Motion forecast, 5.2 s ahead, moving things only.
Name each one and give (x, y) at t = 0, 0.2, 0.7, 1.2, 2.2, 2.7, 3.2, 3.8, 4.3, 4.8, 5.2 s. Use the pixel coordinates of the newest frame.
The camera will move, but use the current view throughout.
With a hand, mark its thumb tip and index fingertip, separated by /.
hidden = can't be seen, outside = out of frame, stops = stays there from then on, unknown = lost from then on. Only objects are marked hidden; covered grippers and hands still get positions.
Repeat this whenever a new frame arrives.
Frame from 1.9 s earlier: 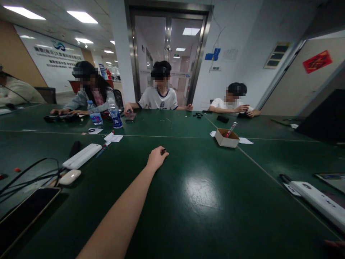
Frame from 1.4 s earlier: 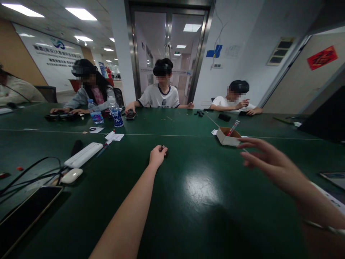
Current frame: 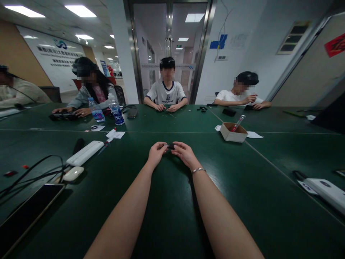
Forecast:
small black USB cap: (171, 147) (172, 147) (170, 148) (170, 148) (176, 147) (175, 153) (174, 151) stops
left hand: (168, 146)/(167, 144) (167, 145)/(166, 148) (164, 143)/(164, 153) (165, 143)/(163, 153) (169, 148)/(169, 149) unknown
right hand: (173, 146)/(174, 143) (173, 147)/(173, 143) (172, 149)/(172, 144) (172, 149)/(172, 144) (169, 146)/(170, 142) (138, 164)/(153, 153) unknown

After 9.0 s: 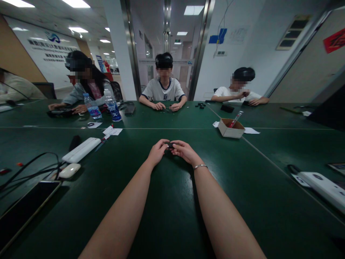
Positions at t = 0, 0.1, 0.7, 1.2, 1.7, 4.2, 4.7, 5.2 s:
left hand: (166, 145)/(169, 143) (166, 146)/(169, 143) (167, 145)/(169, 143) (166, 145)/(169, 143) (166, 144)/(166, 143) (130, 168)/(129, 153) (171, 149)/(172, 146) (167, 147)/(168, 147)
right hand: (171, 146)/(171, 143) (171, 146)/(171, 143) (172, 145)/(171, 143) (171, 146)/(171, 143) (167, 148)/(170, 145) (170, 154)/(169, 150) (170, 151)/(168, 147) (169, 151)/(169, 148)

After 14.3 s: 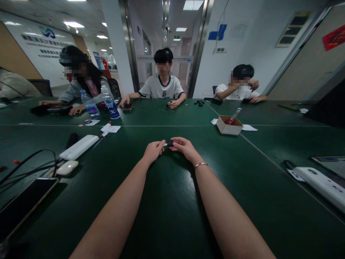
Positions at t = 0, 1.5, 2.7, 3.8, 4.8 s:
left hand: (165, 141)/(163, 151) (165, 142)/(163, 145) (163, 140)/(165, 144) (161, 142)/(162, 151) (164, 140)/(162, 150)

